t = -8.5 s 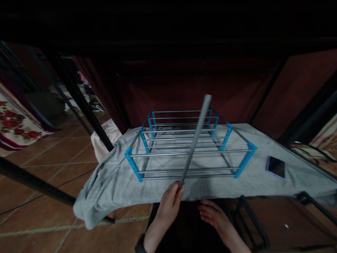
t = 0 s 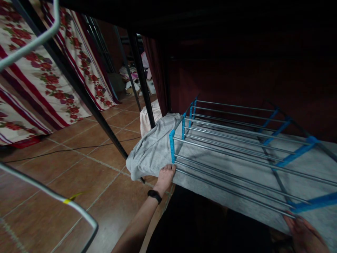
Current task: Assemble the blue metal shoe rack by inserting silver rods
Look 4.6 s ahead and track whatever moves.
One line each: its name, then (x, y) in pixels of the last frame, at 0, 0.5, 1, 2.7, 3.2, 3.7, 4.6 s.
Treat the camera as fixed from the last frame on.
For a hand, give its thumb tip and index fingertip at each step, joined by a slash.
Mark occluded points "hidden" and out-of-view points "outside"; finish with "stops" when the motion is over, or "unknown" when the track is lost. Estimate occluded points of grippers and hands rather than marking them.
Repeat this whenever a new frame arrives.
long silver metal rod: (227, 190) (228, 191) (228, 189) (240, 187) (203, 176) (198, 165) (226, 178)

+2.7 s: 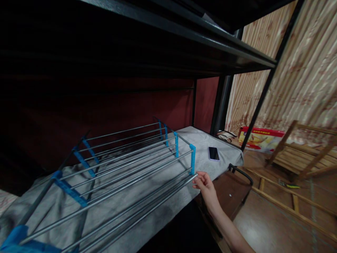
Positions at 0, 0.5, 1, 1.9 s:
long silver metal rod: (154, 209) (121, 239) (108, 233) (146, 211)
right hand: (195, 178)/(196, 175) (191, 203)/(193, 195) (178, 234)/(179, 228) (172, 206)/(171, 201)

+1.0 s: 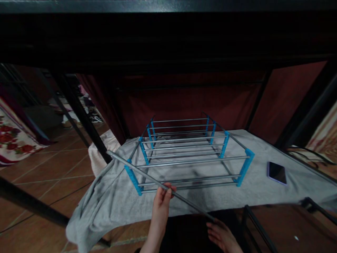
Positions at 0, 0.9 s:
long silver metal rod: (163, 187) (189, 187)
left hand: (171, 190)/(170, 186) (176, 200)/(178, 193)
right hand: (213, 224)/(214, 221) (216, 196)/(213, 192)

